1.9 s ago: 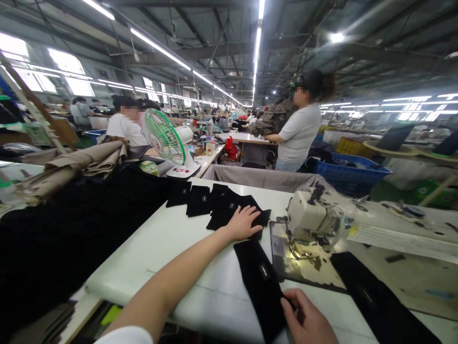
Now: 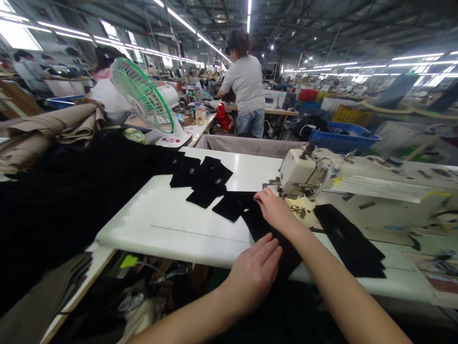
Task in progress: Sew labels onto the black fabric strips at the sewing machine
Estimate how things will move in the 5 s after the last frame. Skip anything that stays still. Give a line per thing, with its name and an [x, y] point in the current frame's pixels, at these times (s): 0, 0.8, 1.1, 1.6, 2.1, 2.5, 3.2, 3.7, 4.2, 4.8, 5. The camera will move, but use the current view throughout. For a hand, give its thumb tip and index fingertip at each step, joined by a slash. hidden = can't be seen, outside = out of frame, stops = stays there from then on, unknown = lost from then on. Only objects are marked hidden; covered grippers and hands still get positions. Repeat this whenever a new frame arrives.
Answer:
black fabric strip with label: [268, 232] [264, 254] [251, 249] [244, 251] [249, 237] [239, 205] [214, 181] [210, 169] [209, 201] [206, 205] [207, 195]
left hand: [278, 263]/[283, 250] [251, 298]/[259, 294] [236, 289]/[243, 281] [217, 265]/[228, 244] [232, 255]/[232, 241] [229, 216]/[224, 208] [201, 188]/[200, 186] [192, 180]/[193, 180] [191, 208]/[193, 206] [187, 214]/[199, 205] [191, 212]/[193, 214]
right hand: [260, 200]/[255, 200] [244, 205]/[246, 201] [245, 204]/[245, 209] [248, 217]/[256, 215] [257, 202]/[257, 201] [234, 185]/[237, 181] [217, 168]/[220, 167] [218, 155]/[222, 153] [221, 203]/[223, 204] [219, 200]/[222, 200] [215, 184]/[218, 187]

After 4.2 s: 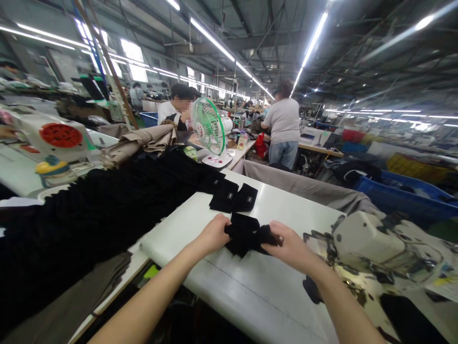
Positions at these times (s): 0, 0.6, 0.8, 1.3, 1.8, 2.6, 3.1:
black fabric strip with label: [249, 236] [247, 240] [249, 229] [241, 230] [238, 241] [265, 215] [227, 194]
black fabric strip with label: [242, 222] [242, 222] [242, 222] [235, 257] hidden hidden hidden
left hand: [227, 235]/[230, 234] [225, 243]/[238, 236] [230, 243]/[232, 246] [229, 242]/[223, 251] [226, 250]/[222, 244] [254, 219]/[250, 212] [219, 204]/[216, 200]
right hand: [264, 245]/[266, 246] [262, 239]/[264, 240] [260, 219]/[261, 223] [242, 211]/[246, 212] [240, 219]/[243, 212] [267, 200]/[269, 200] [226, 176]/[228, 173]

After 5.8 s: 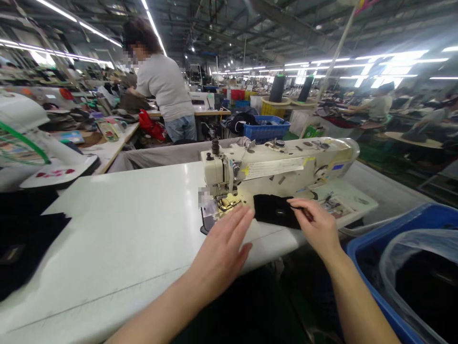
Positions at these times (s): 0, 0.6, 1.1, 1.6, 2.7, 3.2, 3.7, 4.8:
black fabric strip with label: [278, 211] [228, 251] [217, 252] [215, 246] [216, 243] [216, 241] [213, 232] [211, 213]
left hand: [247, 239]/[255, 211] [219, 222]/[215, 214] [217, 212]/[216, 215] [218, 214]/[220, 216] [217, 212]/[221, 214] [215, 212]/[220, 211] [226, 277]/[234, 264] [224, 249]/[231, 241]
right hand: [295, 209]/[290, 208] [250, 262]/[246, 269] [238, 268]/[237, 265] [248, 267]/[229, 263] [246, 264]/[232, 263] [249, 267]/[232, 264] [248, 272]/[232, 262] [237, 244]/[227, 241]

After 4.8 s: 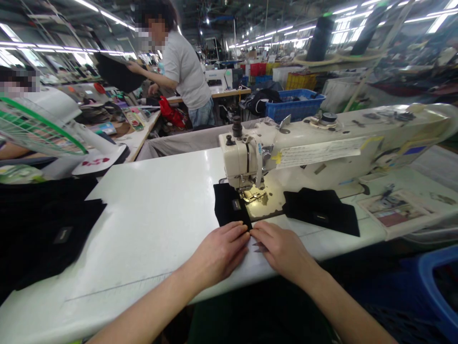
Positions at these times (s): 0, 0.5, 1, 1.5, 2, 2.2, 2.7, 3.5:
black fabric strip with label: [231, 205] [227, 195] [223, 188] [220, 182] [219, 180] [219, 180] [216, 179] [203, 220]
left hand: [247, 248]/[254, 239] [243, 230]/[249, 224] [240, 216]/[245, 212] [237, 206]/[242, 203] [236, 205]/[242, 200] [236, 205]/[242, 199] [235, 207]/[240, 194] [189, 205]/[179, 205]
right hand: [262, 242]/[249, 236] [254, 224]/[248, 222] [248, 212]/[243, 211] [252, 217]/[245, 213] [253, 218]/[245, 213] [253, 217]/[245, 213] [254, 218]/[245, 213] [253, 220]/[248, 215]

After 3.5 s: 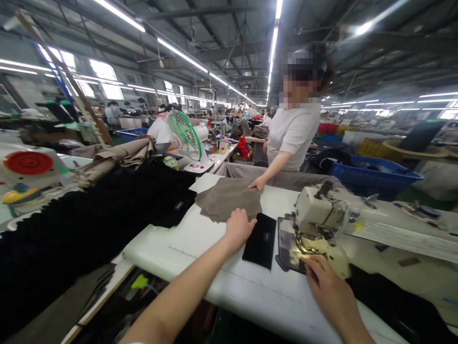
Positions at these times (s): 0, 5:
black fabric strip with label: [260, 240] [172, 208]
left hand: [255, 221]/[246, 217] [207, 233]/[212, 226]

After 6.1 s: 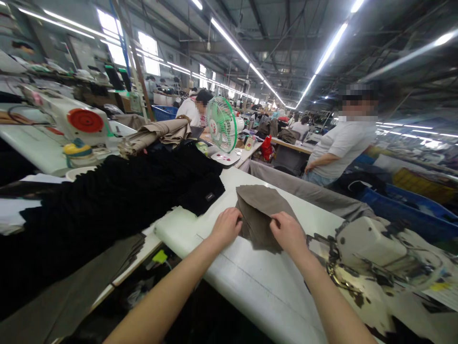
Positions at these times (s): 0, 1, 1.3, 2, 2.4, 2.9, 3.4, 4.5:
stack of taupe fabric pieces: [265, 217] [266, 217] [267, 215] [268, 218] [266, 220] [268, 217] [259, 220] [255, 219]
left hand: [240, 222]/[242, 221] [242, 228]/[249, 223] [240, 229]/[253, 213] [243, 231]/[248, 227] [245, 198]/[242, 204] [259, 195]/[259, 194] unknown
right hand: [273, 222]/[267, 222] [268, 222]/[268, 226] [257, 231]/[260, 220] [248, 225]/[246, 227] [256, 229]/[257, 218] [285, 217]/[282, 214] [287, 219]/[289, 219] [279, 221]/[277, 219]

